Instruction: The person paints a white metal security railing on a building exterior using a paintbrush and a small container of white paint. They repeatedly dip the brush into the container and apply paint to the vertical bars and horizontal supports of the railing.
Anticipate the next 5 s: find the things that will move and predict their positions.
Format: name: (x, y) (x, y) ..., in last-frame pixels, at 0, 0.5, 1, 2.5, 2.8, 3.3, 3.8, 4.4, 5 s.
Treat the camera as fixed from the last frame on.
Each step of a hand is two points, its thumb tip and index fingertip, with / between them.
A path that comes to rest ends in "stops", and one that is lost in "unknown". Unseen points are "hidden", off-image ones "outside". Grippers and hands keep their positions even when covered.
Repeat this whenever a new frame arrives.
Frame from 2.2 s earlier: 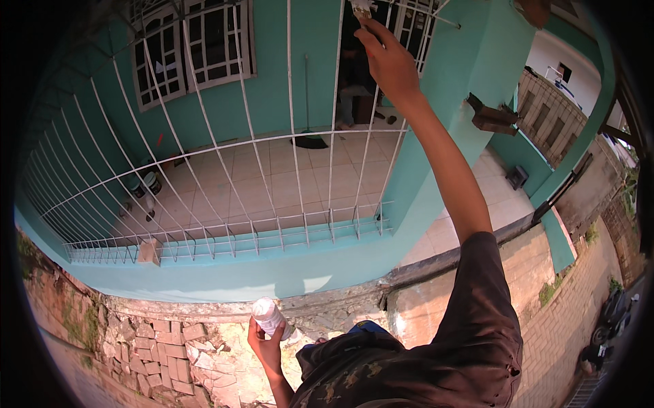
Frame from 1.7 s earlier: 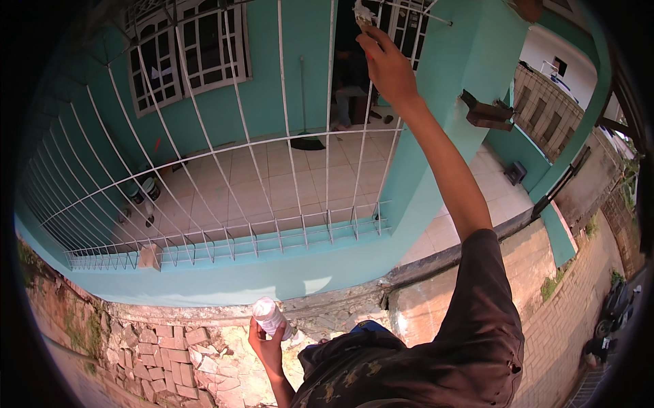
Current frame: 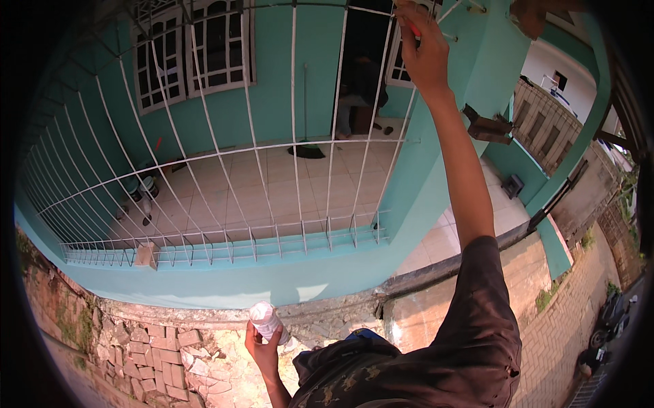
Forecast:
red-handled paintbrush: (407, 18) outside outside (394, 9) (394, 10) (400, 2) (416, 4) (390, 2) (398, 2)
right hand: (405, 23)/(400, 9) (398, 11)/outside outside (400, 12)/outside (395, 9)/outside (398, 0)/outside (415, 2)/outside (397, 11)/outside (397, 7)/outside

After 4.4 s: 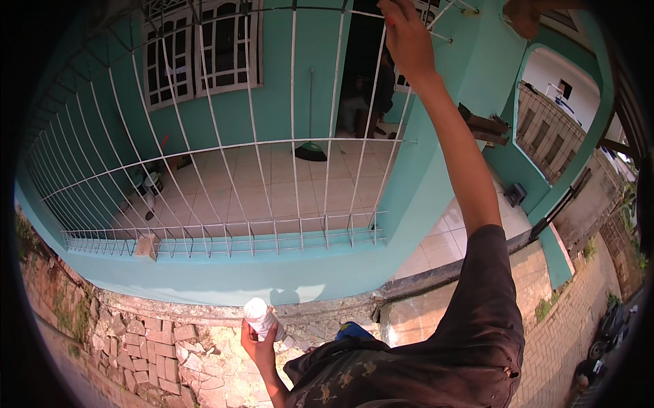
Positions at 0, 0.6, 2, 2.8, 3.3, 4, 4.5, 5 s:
red-handled paintbrush: (383, 6) (389, 5) (346, 18) (397, 12) (372, 15) (371, 19) (359, 24) (381, 11)
left hand: (275, 326)/(253, 309) (279, 328)/(257, 313) (269, 330)/(248, 315) (271, 331)/(249, 318) (271, 332)/(250, 319) (269, 334)/(246, 321) (271, 334)/(247, 321) (272, 332)/(251, 319)
right hand: (390, 15)/(385, 1) (388, 11)/(385, 1) (354, 28)/(346, 18) (390, 17)/(388, 4) (374, 25)/(370, 17) (377, 35)/(373, 28) (364, 38)/(359, 31) (371, 19)/(371, 8)

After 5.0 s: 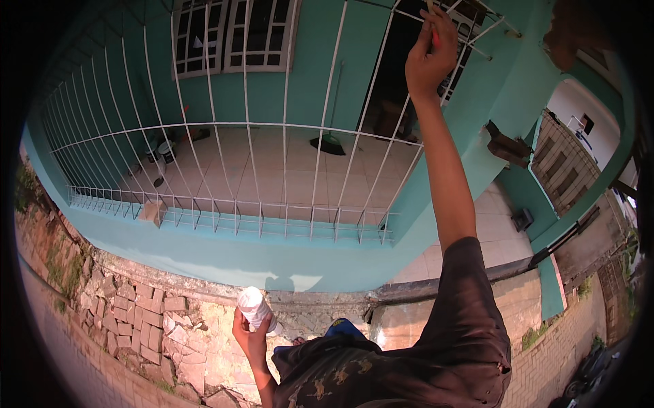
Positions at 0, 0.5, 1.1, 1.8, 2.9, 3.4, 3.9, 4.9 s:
red-handled paintbrush: (431, 16) (460, 8) outside outside (419, 1) (390, 8) (382, 7) (383, 12)
right hand: (421, 22)/(422, 12) outside (377, 7)/outside outside outside (392, 0)/outside outside (383, 9)/outside

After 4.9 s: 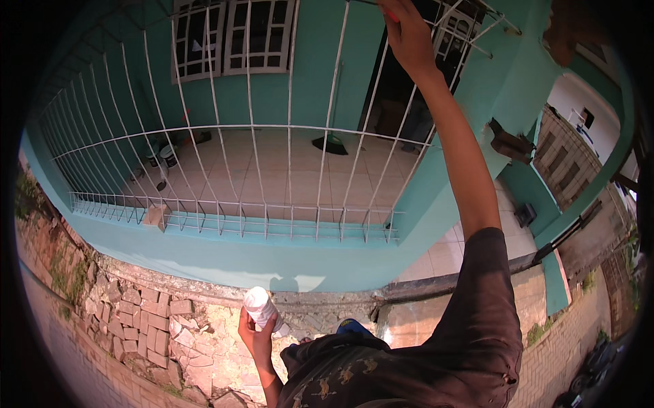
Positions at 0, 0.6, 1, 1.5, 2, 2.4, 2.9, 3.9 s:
red-handled paintbrush: (389, 11) (367, 25) (363, 32) (359, 30) (401, 31) (391, 38) (391, 44) (374, 29)
right hand: (389, 8)/outside (362, 40)/(356, 27) (365, 52)/(354, 39) (367, 58)/(356, 45) (386, 39)/(385, 28) (379, 47)/(376, 34) (381, 43)/(380, 31) (376, 30)/(372, 17)

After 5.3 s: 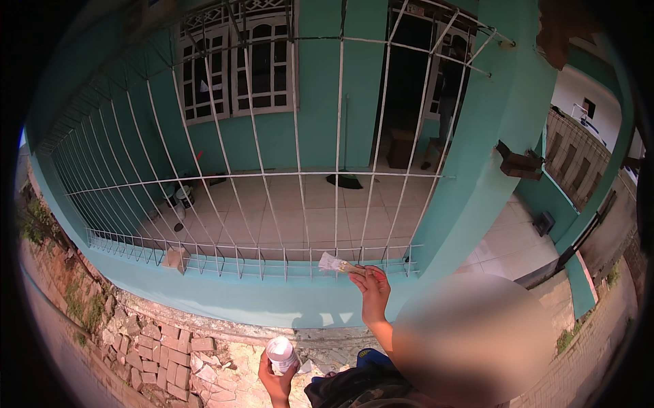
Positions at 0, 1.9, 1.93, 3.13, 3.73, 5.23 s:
small white paint container: (281, 356) (307, 343) (303, 342) (250, 321) (252, 327) (270, 331)
red-handled paintbrush: (346, 267) (391, 282) (391, 280) (429, 57) hidden hidden
left hand: (297, 363)/(276, 346) (325, 349)/(300, 335) (321, 348)/(296, 334) (263, 329)/(236, 313) (266, 335)/(238, 320) (284, 338)/(251, 324)
right hand: (369, 271)/(365, 267) (416, 286)/(408, 285) (417, 285)/(408, 283) (423, 48)/(421, 31) (425, 56)/(425, 39) (457, 65)/(454, 49)

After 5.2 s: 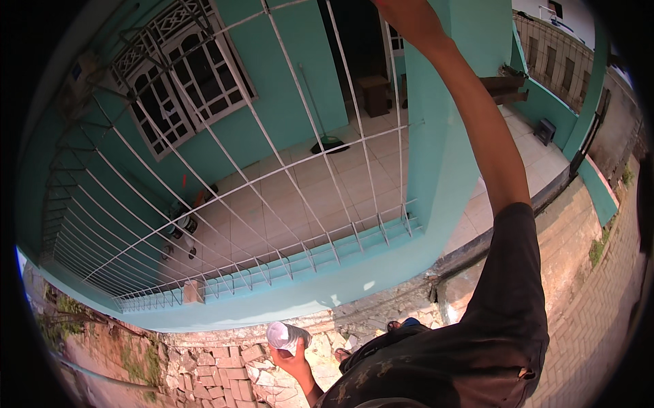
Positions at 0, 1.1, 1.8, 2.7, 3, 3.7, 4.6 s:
left hand: (301, 340)/(268, 335) (303, 342)/(270, 337) (302, 337)/(273, 331) (305, 336)/(276, 328) (304, 337)/(276, 330) (308, 335)/(279, 326) (305, 344)/(275, 338)

